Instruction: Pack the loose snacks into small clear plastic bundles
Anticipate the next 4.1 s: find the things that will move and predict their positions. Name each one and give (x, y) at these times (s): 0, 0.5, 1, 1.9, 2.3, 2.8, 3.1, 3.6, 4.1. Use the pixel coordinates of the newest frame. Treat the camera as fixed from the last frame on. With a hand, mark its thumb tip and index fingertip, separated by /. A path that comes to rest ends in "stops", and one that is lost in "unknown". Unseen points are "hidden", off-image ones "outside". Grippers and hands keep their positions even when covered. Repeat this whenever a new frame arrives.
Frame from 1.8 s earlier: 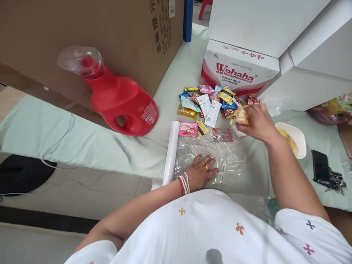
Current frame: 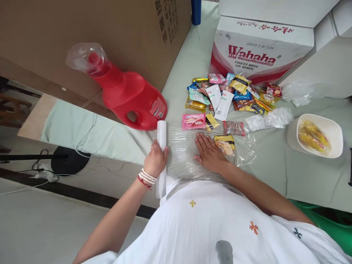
white cling film roll: (161, 158) (151, 162) (163, 146) stops
clear cling film sheet: (213, 153) (216, 152) (216, 152) (226, 150) (223, 145) (221, 146) (221, 146) (219, 144) (216, 144)
yellow and orange snack packet: (225, 144) (225, 144) (225, 144) (225, 144) (225, 144) (225, 144) (225, 144) (219, 140) (215, 142)
left hand: (167, 147)/(160, 141) (157, 156)/(144, 146) (175, 152)/(179, 146) (200, 159)/(204, 159) (201, 141)/(201, 144) (202, 145)/(202, 145) (209, 138)/(203, 133) (205, 131)/(205, 131) (205, 132)/(209, 129)
right hand: (195, 156)/(196, 140) (195, 156)/(196, 140) (223, 156)/(216, 154) (259, 158)/(253, 158) (247, 139)/(245, 141) (212, 130)/(210, 132) (211, 120)/(213, 126) (220, 137)/(217, 127) (220, 152)/(207, 147)

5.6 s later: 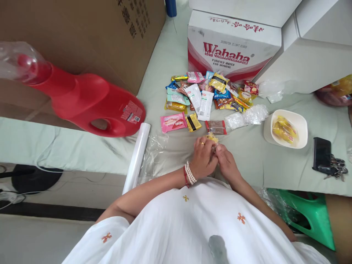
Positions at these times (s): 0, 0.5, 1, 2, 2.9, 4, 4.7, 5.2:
white cling film roll: (136, 159) (136, 159) (141, 157) (176, 147) (164, 159) (161, 153) stops
clear cling film sheet: (212, 143) (299, 120) (285, 121) stops
yellow and orange snack packet: (212, 141) (300, 118) (284, 119) stops
clear cling film sheet: hidden hidden hidden (194, 151) (202, 157) (202, 155) stops
yellow packet with black stripe: (193, 122) (193, 122) (193, 122) (193, 122) (193, 122) (193, 122) (208, 142) (197, 143)
left hand: (214, 153)/(215, 148) (176, 145)/(180, 143) (147, 160)/(139, 161) (181, 149)/(176, 146) (173, 153)/(167, 152) (179, 157)/(194, 150) (178, 157)/(193, 150) (174, 155)/(185, 149)
right hand: (218, 146)/(209, 147) (298, 123)/(293, 118) unknown

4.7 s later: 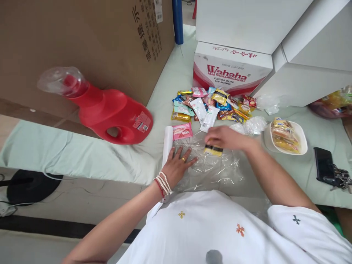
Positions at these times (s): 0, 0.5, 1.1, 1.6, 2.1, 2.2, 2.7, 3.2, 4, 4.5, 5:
white cling film roll: (166, 160) (166, 160) (165, 163) (156, 166) (154, 171) (156, 172) (153, 175) (143, 175) (150, 165) stops
clear cling film sheet: (209, 163) (207, 161) (207, 165) (199, 165) (198, 164) (199, 164) (199, 163) (205, 163) (205, 158) (208, 157) (211, 146)
yellow packet with black stripe: (213, 149) (203, 150) stops
blue snack packet: (223, 106) (222, 105) (205, 149) hidden hidden hidden hidden hidden (208, 148) stops
left hand: (183, 164)/(198, 158) (179, 162)/(190, 156) (175, 152)/(170, 143) (163, 156)/(160, 156) (159, 165)/(156, 164) (159, 164)/(157, 162) (157, 164)/(155, 166) (149, 166)/(144, 164) (187, 168)/(196, 165) (186, 168)/(188, 169) (179, 139)/(184, 137)
right hand: (209, 141)/(207, 144) (223, 109)/(224, 100) (205, 156)/(207, 147) (192, 156)/(190, 143) (194, 158)/(189, 147) (194, 158)/(189, 147) (195, 158)/(189, 149) (196, 157)/(190, 148) (217, 160)/(212, 158) (234, 171)/(230, 172) (234, 128)/(231, 129)

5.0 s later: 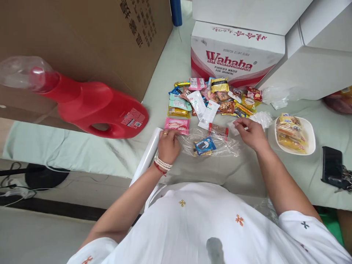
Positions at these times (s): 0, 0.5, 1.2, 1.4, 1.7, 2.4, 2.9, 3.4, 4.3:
clear cling film sheet: (208, 144) (217, 144) (207, 151) (207, 149) (211, 150) (212, 153) (212, 151) (210, 148) (252, 146)
yellow packet with black stripe: (203, 153) hidden hidden hidden hidden hidden hidden hidden (252, 149)
blue snack packet: (205, 145) (212, 145) (205, 149) (205, 147) (211, 149) (211, 151) (210, 151) (209, 146) (251, 141)
left hand: (174, 137)/(179, 134) (208, 148)/(212, 145) (201, 151)/(204, 150) (195, 149)/(196, 148) (201, 149)/(197, 143) (202, 151)/(208, 148) (206, 152)/(209, 140) (210, 147)/(206, 134) (214, 158)/(219, 151)
right hand: (233, 126)/(231, 126) (218, 126)/(216, 129) (220, 158)/(210, 156) (221, 157)/(216, 149) (221, 152)/(224, 149) (218, 151)/(221, 152) (213, 151)/(210, 147) (214, 147)/(214, 143) (268, 147)/(261, 138)

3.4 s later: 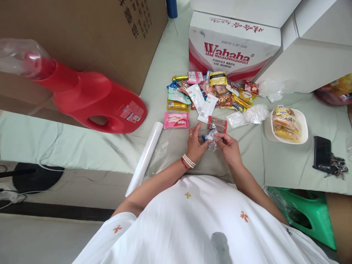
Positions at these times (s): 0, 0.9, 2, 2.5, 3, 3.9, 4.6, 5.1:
clear cling film sheet: (211, 139) (248, 136) (289, 130) stops
yellow packet with black stripe: hidden (249, 139) (289, 133) stops
blue snack packet: (209, 138) (248, 132) (290, 127) stops
crumpled clear plastic film: (235, 120) (235, 120) (228, 132) (225, 144) (236, 147) (207, 146) (217, 144) (215, 133)
left hand: (210, 140)/(206, 127) (216, 148)/(219, 141) (218, 136)/(212, 131) (213, 122)/(210, 126) (236, 141)/(234, 139) (196, 139)/(192, 133) (209, 129)/(214, 136) (203, 130)/(211, 132)
right hand: (214, 139)/(213, 136) (265, 136)/(259, 128) (234, 133)/(235, 135) (242, 147)/(242, 149) (242, 155)/(242, 155) (217, 146)/(221, 149) (225, 137)/(225, 138) (206, 142)/(207, 144)

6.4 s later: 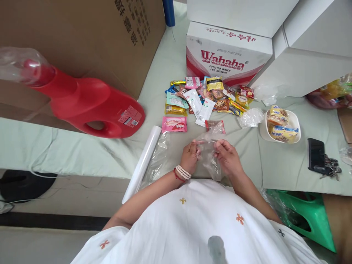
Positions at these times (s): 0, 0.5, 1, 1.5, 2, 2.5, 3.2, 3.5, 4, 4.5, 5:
crumpled clear plastic film: (208, 154) (220, 148) (227, 153) (223, 153) (216, 155) (217, 158) (217, 147) (215, 142) (218, 145) (220, 149) (224, 149)
white sachets: (200, 108) (200, 108) (200, 108) (200, 108) (199, 101) (213, 152) (218, 149) stops
left hand: (196, 138)/(203, 145) (197, 144)/(197, 141) (207, 152)/(209, 148) (209, 158)/(213, 149) (210, 161)/(212, 144) (201, 159)/(203, 142) (193, 148)/(192, 152) (192, 143)/(190, 137) (206, 150)/(210, 146) (198, 146)/(195, 144) (220, 151)/(223, 147)
right hand: (217, 143)/(217, 147) (242, 147)/(245, 151) (258, 140)/(258, 142) (212, 113)/(212, 104) (203, 111)/(206, 98) (224, 161)/(217, 145) (236, 148)/(236, 153) (229, 133)/(224, 123) (212, 126)/(212, 129) (218, 157)/(207, 151) (236, 150)/(234, 145)

